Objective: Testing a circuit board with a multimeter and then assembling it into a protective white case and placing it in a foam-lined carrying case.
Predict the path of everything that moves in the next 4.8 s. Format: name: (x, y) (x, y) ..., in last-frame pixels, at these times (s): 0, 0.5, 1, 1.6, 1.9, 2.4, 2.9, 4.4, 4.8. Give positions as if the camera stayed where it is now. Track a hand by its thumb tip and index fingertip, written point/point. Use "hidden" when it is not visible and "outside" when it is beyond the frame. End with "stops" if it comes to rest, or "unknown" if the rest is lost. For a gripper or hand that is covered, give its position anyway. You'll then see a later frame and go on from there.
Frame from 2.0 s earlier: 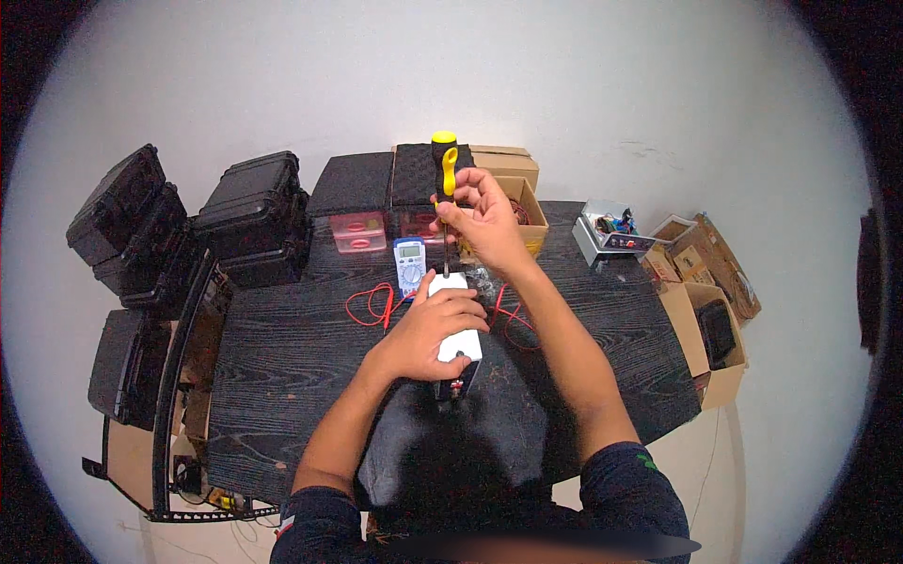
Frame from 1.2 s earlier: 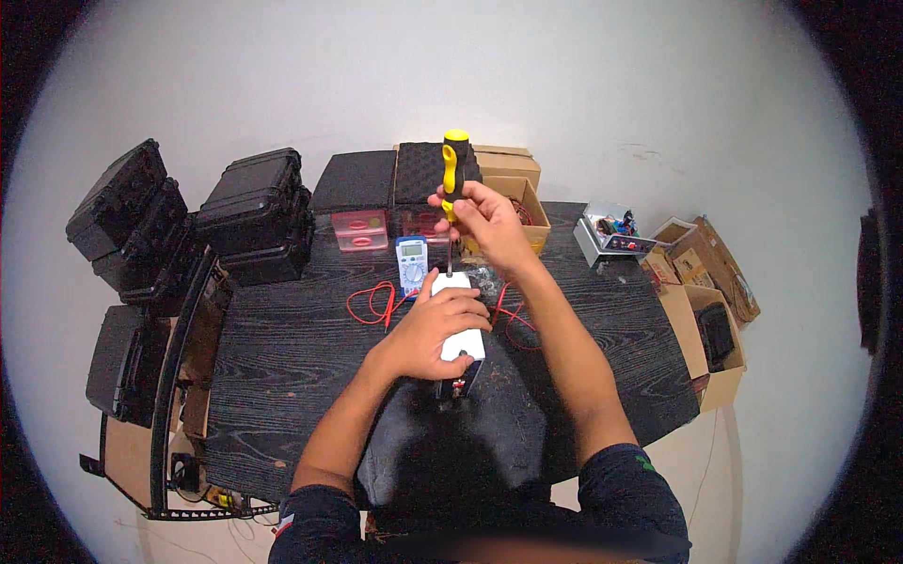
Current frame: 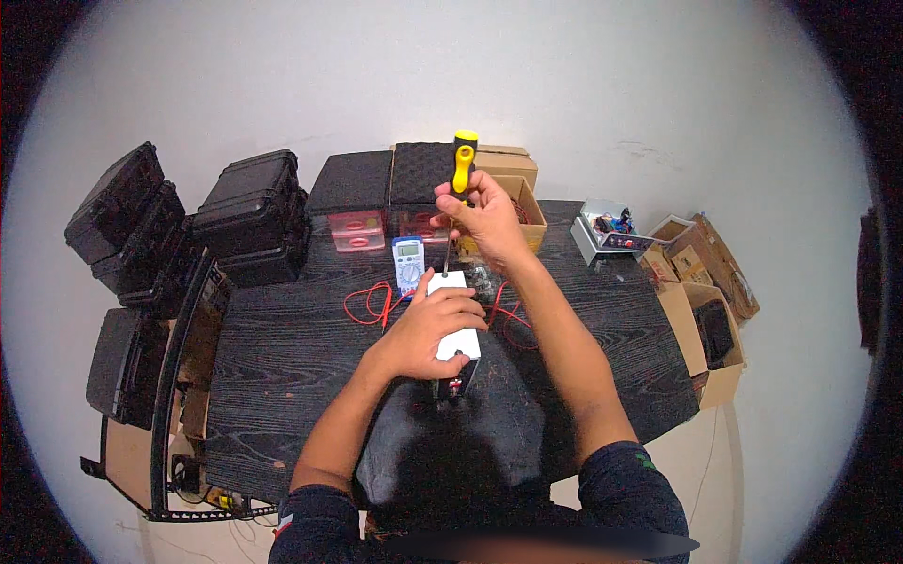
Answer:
yellow and black screwdriver: (459, 199) (453, 203) (446, 198) (491, 263) (494, 275) (496, 286) (499, 289) (481, 289) (486, 285)
right hand: (444, 194)/(446, 188) (436, 206)/(439, 191) (443, 201)/(446, 189) (506, 266)/(486, 232) (505, 285)/(488, 243) (499, 301)/(493, 258) (484, 306)/(477, 261) (477, 313)/(459, 273) (473, 314)/(464, 269)

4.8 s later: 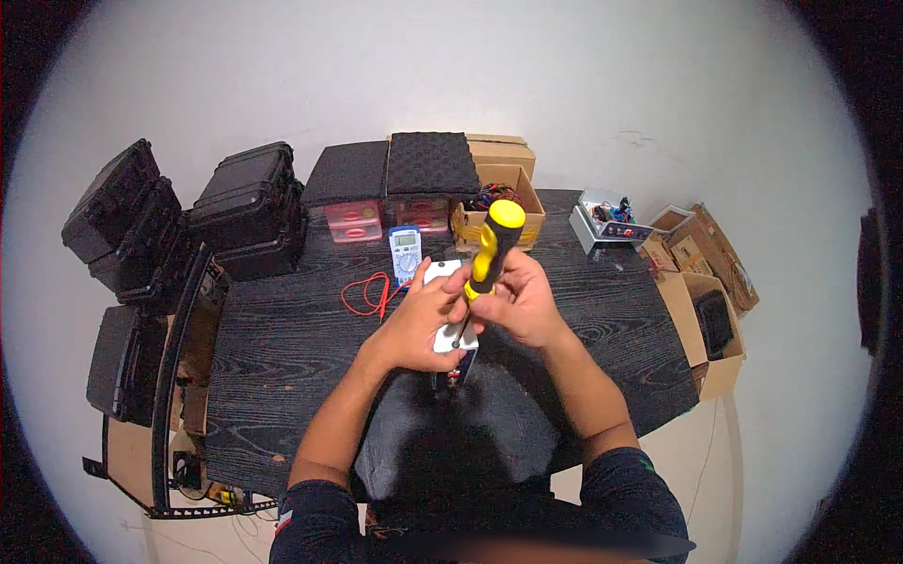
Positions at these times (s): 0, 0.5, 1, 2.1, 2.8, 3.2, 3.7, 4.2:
yellow and black screwdriver: (483, 274) (487, 277) (491, 266) (538, 275) (547, 287) stops
white metal case: (450, 327) (450, 327) (450, 327) (450, 327) (467, 321) (495, 322) (447, 354) (444, 356)
left hand: (456, 356)/(471, 319) (458, 357)/(469, 317) (456, 352)/(471, 315) (461, 342)/(479, 317) (485, 318)/(444, 244) (481, 372)/(461, 280) (444, 392)/(450, 304) (442, 393)/(451, 308)
right hand: (470, 303)/(460, 258) (460, 310)/(462, 252) (476, 296)/(479, 240) (532, 273)/(545, 284) (501, 347)/(502, 314) (542, 355)/(528, 310) (503, 340)/(496, 319) (480, 371)/(488, 318)

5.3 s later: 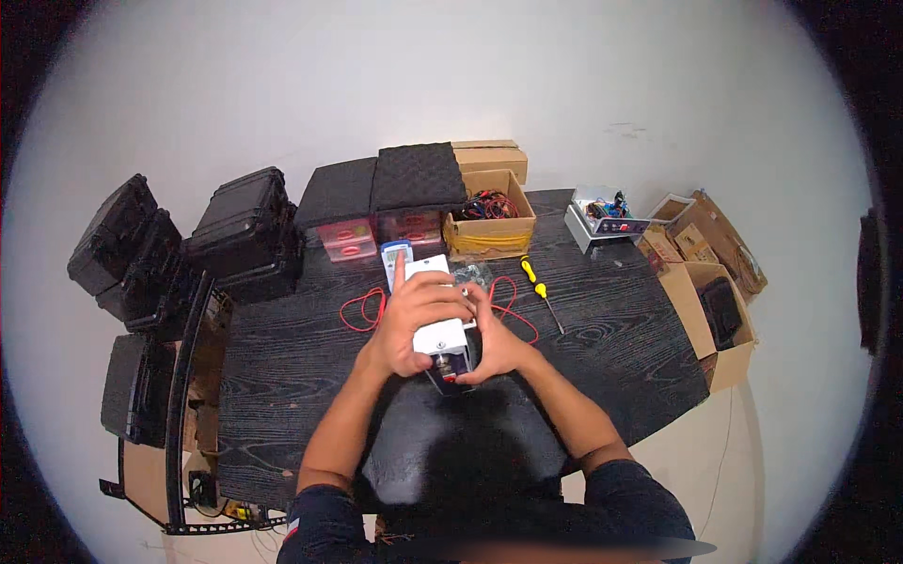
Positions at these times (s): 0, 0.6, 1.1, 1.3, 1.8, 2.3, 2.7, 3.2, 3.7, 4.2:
small black screw: hidden hidden hidden hidden hidden (472, 335) (466, 352) (464, 354) hidden hidden
left hand: (435, 366)/(465, 312) (448, 372)/(465, 329) (446, 371)/(461, 332) (452, 370)/(469, 330) (458, 371)/(469, 330) (471, 378)/(485, 330) stops
right hand: (457, 381)/(461, 283) (454, 388)/(456, 288) (471, 267)/(472, 256) (475, 258)/(477, 258) (475, 250)/(475, 249) (481, 332)/(475, 321) (474, 356)/(476, 346) (472, 360)/(473, 350) (473, 361)/(468, 350) (472, 367)/(465, 346)

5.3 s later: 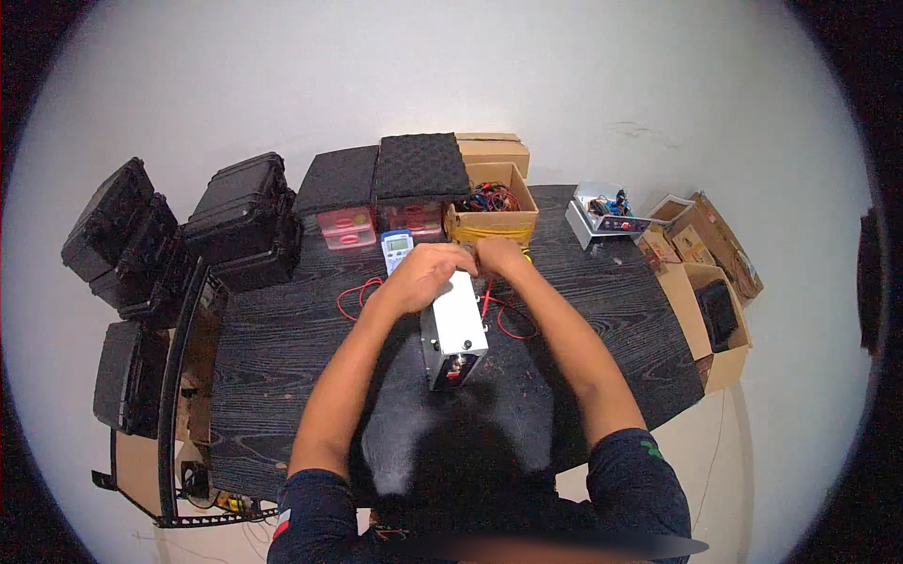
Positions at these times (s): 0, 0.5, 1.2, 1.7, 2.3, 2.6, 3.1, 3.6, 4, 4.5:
yellow and black screwdriver: (537, 284) (537, 284) (537, 284) (537, 284) (537, 280) (537, 279) (528, 200) (490, 192) (487, 195) (472, 189)
left hand: (451, 262)/(472, 272) (425, 226)/(465, 268) (424, 220)/(471, 257) (420, 220)/(472, 253) (437, 237)/(464, 260) (449, 255)/(468, 267) (444, 261)/(466, 269) (446, 263)/(467, 269) (448, 261)/(468, 271) (443, 248)/(467, 266)
right hand: (476, 263)/(479, 257) (470, 258)/(471, 256) (454, 263)/(447, 252) (450, 262)/(442, 252) (456, 253)/(456, 239) (529, 266)/(546, 256) (523, 205)/(518, 189) (493, 193)/(488, 169) (487, 197)/(485, 170) (467, 188)/(462, 179)

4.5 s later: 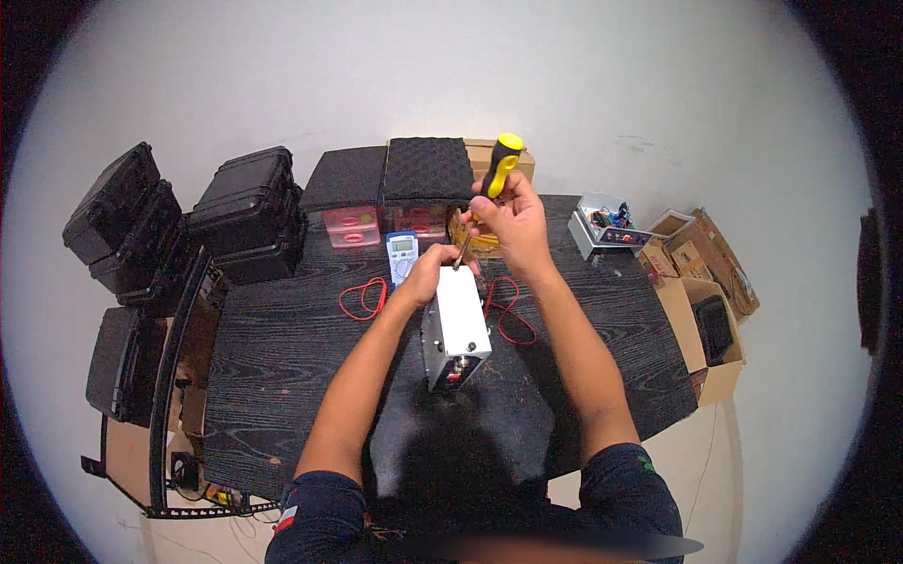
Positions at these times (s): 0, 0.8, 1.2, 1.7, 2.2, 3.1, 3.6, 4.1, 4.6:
left hand: (451, 251)/(473, 271) (443, 227)/(474, 260) (443, 223)/(477, 254) (443, 222)/(481, 258) (442, 222)/(477, 260) (445, 225)/(480, 265) (435, 224)/(480, 262) (464, 344)/(470, 318) (476, 351)/(494, 333)
right hand: (481, 193)/(475, 184) (477, 196)/(479, 180) (484, 207)/(484, 187) (475, 206)/(479, 190) (470, 213)/(481, 196) (474, 214)/(487, 195) (481, 208)/(493, 190) (476, 205)/(485, 189) (467, 208)/(478, 195)

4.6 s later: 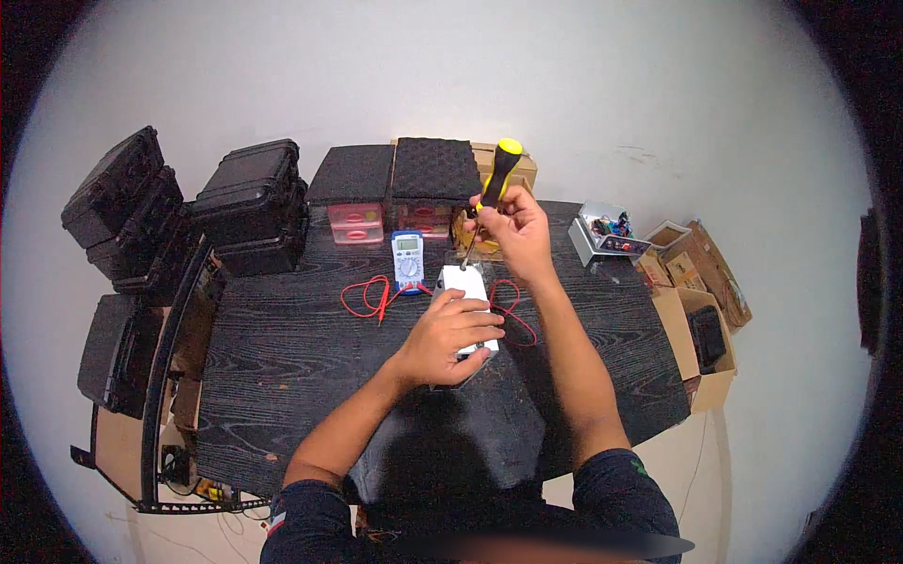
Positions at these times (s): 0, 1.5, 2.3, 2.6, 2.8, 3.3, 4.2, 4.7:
yellow and black screwdriver: (490, 199) (535, 290) (542, 307) (544, 309) (538, 299) (528, 306) (538, 301) (535, 296)
right hand: (478, 210)/(490, 198) (543, 301)/(517, 278) (539, 318)/(534, 283) (529, 327)/(530, 277) (546, 314)/(524, 278) (523, 319)/(516, 287) (529, 315)/(524, 282) (522, 311)/(531, 273)

